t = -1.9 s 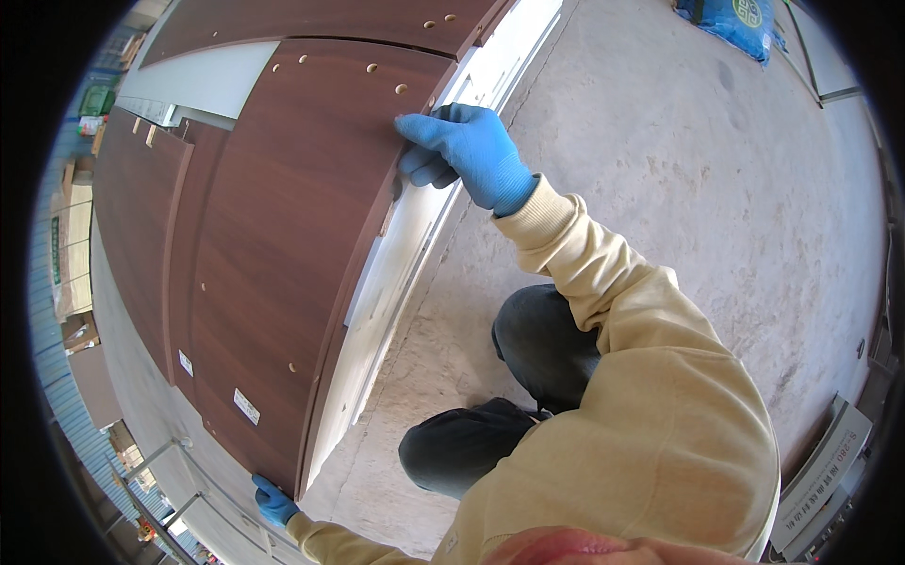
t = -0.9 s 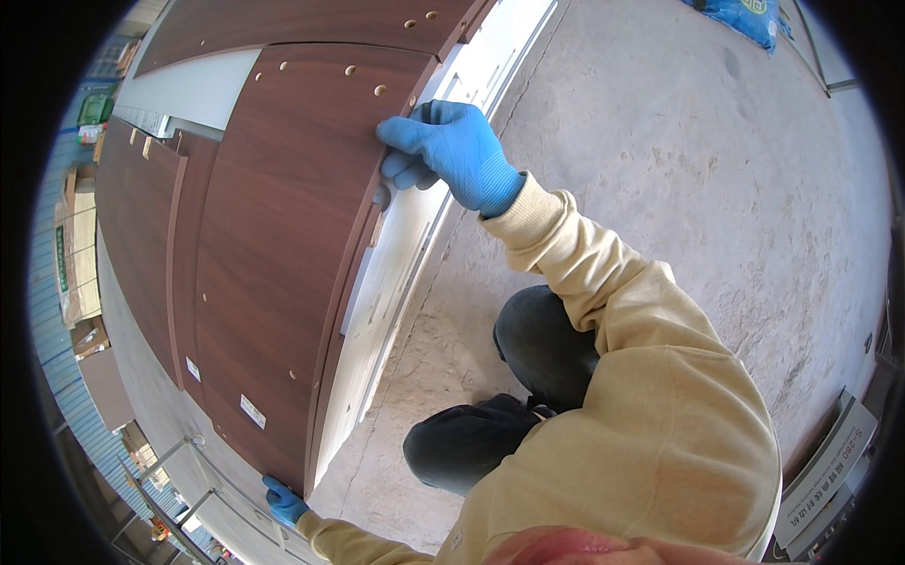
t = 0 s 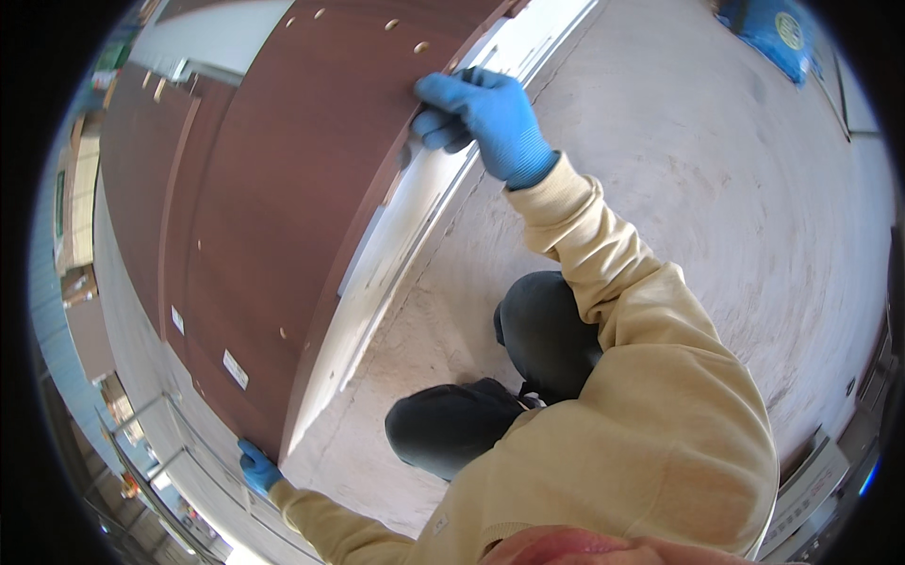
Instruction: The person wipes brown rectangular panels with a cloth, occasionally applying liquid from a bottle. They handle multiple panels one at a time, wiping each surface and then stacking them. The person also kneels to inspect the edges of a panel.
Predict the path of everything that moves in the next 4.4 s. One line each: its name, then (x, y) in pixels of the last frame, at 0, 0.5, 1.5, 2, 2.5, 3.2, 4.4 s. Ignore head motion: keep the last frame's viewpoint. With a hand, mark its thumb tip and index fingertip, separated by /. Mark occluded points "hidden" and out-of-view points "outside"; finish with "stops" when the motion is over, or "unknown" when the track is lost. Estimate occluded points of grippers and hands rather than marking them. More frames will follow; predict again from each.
brown rectangular panel with drilled holes and a white label: (269, 226) (266, 245) (258, 290) (271, 240) (269, 222) (325, 143) (307, 157)
left hand: (241, 438)/(257, 453) (256, 453)/(254, 446) (277, 464)/(277, 455) (278, 474)/(274, 460) (251, 456)/(237, 464) (453, 89)/(432, 15) (443, 70)/(426, 23)
right hand: (426, 84)/(420, 98) (456, 66)/(443, 81) (462, 47)/(461, 55) (453, 63)/(445, 80) (455, 71)/(448, 92) (521, 54)/(503, 38) (488, 44)/(480, 25)

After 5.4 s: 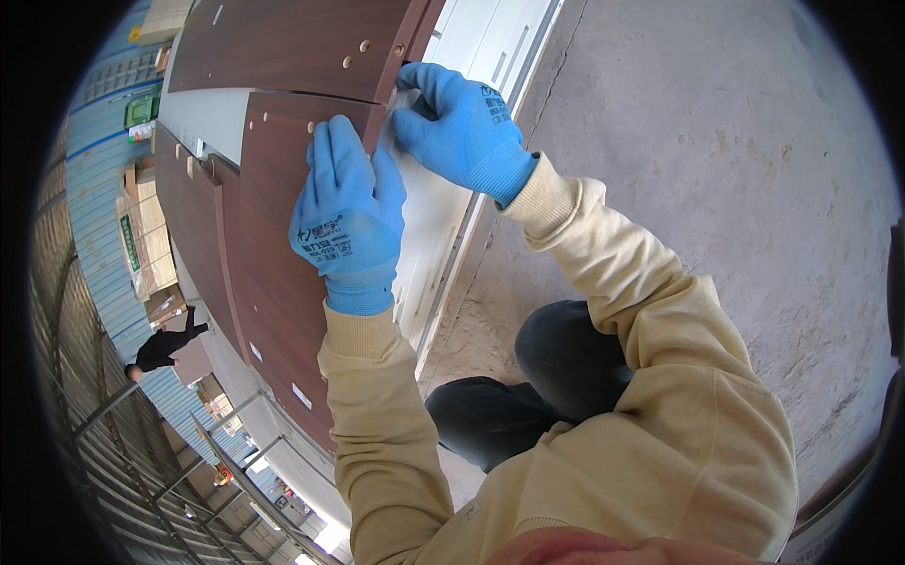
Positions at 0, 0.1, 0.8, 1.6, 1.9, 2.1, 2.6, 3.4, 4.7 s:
brown rectangular panel with drilled holes and a white label: (277, 280) (278, 280) (282, 279) (284, 281) (304, 257) (312, 249) (315, 249) (320, 236) (312, 255)
left hand: (375, 150)/(337, 119) (375, 149)/(336, 119) (379, 146)/(346, 117) (288, 166)/(275, 146) (246, 226)/(229, 220) (267, 223)/(242, 216) stops
right hand: (398, 118)/(401, 82) (399, 118)/(402, 82) (399, 116)/(404, 80) (406, 103)/(410, 76) (404, 90)/(414, 80) (410, 86)/(422, 68) (426, 97)/(423, 73) (425, 110)/(426, 100) (410, 92)/(421, 112)

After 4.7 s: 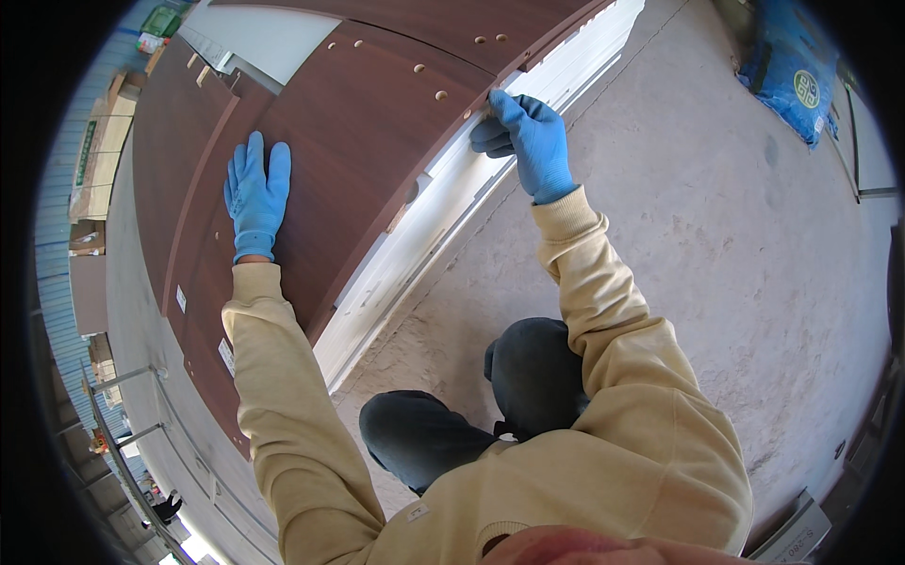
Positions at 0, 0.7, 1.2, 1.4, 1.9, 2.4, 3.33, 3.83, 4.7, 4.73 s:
brown rectangular panel with drilled holes and a white label: (301, 205) (297, 208) (307, 226) (307, 226) (301, 234) stops
right hand: (495, 91)/(487, 113) (493, 88)/(481, 109) (532, 91)/(525, 100) (419, 136)/(418, 130) (296, 360)/(261, 343) (296, 373)/(268, 333) (297, 369)/(271, 334) stops

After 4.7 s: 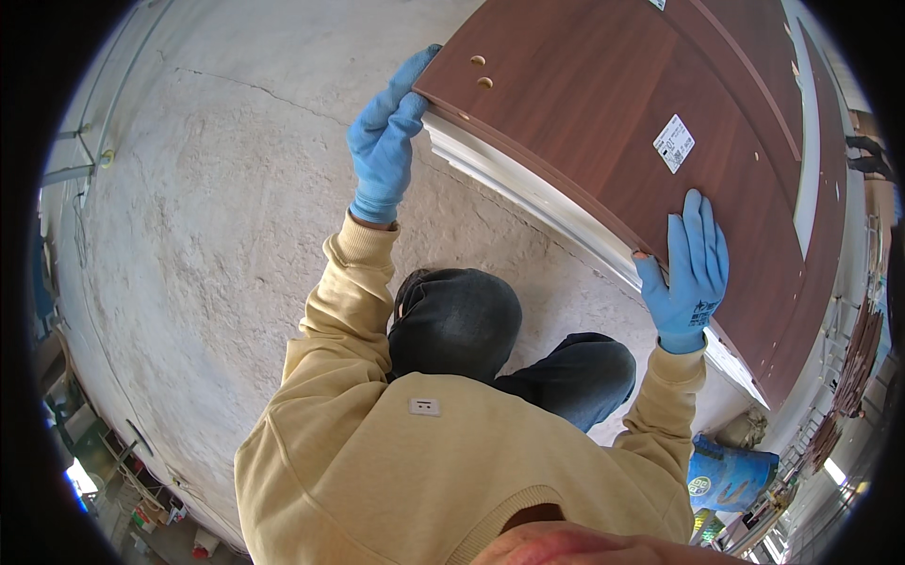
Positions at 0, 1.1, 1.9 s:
brown rectangular panel with drilled holes and a white label: (703, 192) (675, 191) (661, 211)
left hand: (414, 102)/(420, 66) (415, 101)/(416, 56) (483, 385)/(506, 338)
right hand: (638, 247)/(673, 216) (620, 250)/(656, 215) (566, 453)/(568, 445)

